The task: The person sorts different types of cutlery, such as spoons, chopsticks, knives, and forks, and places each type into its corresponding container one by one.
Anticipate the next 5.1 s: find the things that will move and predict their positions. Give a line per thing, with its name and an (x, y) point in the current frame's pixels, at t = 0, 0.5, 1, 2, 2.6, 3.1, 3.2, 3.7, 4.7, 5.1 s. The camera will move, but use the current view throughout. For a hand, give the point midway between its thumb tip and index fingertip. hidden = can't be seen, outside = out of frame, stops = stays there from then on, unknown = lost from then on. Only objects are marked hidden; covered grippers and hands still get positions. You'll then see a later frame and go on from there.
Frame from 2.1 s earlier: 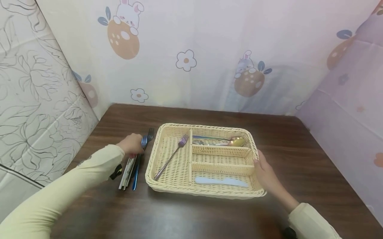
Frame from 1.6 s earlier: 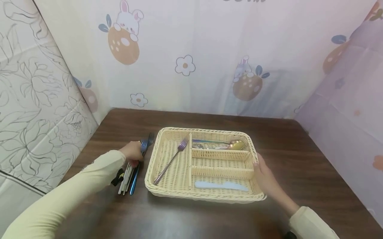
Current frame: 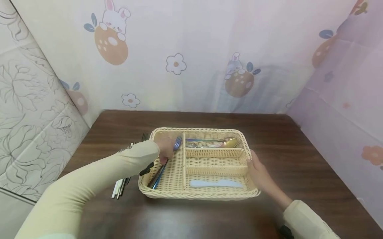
black metal fork: (144, 139) (144, 139) (144, 139) (138, 155) (139, 155) (150, 135) (158, 140) (164, 160) stops
left hand: (173, 156) (175, 158) (164, 142) (142, 153) (143, 151) (156, 135) (163, 138) (171, 159) (155, 145) (124, 160)

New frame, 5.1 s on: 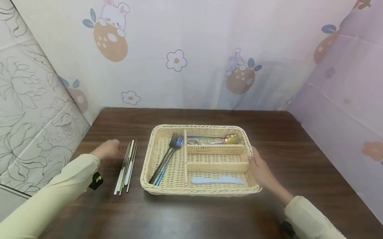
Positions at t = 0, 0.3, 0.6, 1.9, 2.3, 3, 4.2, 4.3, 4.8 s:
white-handled metal chopstick: (123, 168) (123, 168) (123, 168) (118, 163) (135, 138) (175, 142) hidden hidden hidden
left hand: (126, 157) (125, 165) (126, 166) (126, 158) (144, 137) (192, 141) (223, 154) (224, 155) (227, 157)

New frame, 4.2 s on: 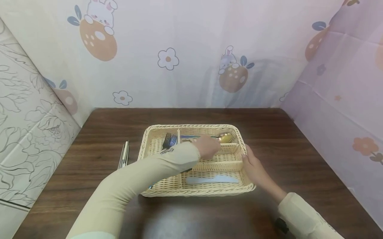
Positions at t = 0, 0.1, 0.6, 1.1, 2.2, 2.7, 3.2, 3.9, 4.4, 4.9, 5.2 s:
cream-handled metal chopstick: (118, 170) (118, 170) (118, 170) (118, 170) (118, 170) (115, 170) (147, 160) (193, 145) hidden hidden hidden
left hand: (217, 153) (218, 154) (221, 156) (221, 157) (119, 164) (118, 167) unknown

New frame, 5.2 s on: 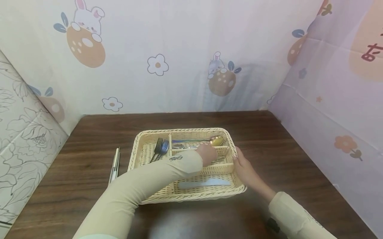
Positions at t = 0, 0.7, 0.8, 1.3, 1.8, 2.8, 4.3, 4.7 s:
plain steel chopstick: (110, 180) (110, 180) (110, 180) (111, 179) (104, 180) (167, 149) hidden hidden
left hand: (215, 160) (132, 152) (121, 157) (113, 171) (112, 171) (185, 149) (220, 159) (206, 154)

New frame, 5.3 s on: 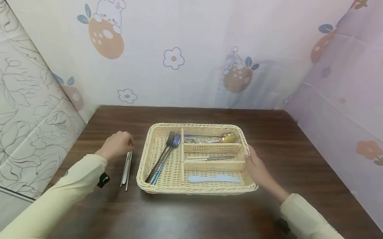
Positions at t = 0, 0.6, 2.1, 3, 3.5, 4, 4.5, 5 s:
cream-handled metal chopstick: (126, 163) (125, 162) (205, 138) hidden hidden (211, 156) stops
left hand: (137, 148) (129, 155) (220, 141) (233, 155) (235, 153) (165, 137) (128, 154) (129, 160)

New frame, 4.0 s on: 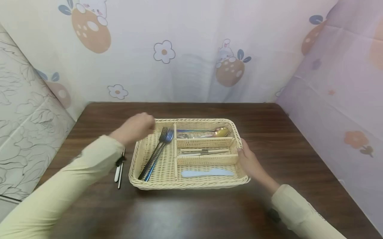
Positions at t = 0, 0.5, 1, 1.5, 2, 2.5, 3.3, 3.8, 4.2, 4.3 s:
white-handled metal chopstick: (119, 168) (119, 168) (116, 160) (114, 160) (129, 134) (175, 134) hidden hidden (203, 153) (203, 153)
left hand: (156, 133) (118, 152) (120, 159) (119, 157) (131, 138) (186, 134) (217, 149) (217, 152) (206, 144) (203, 142)

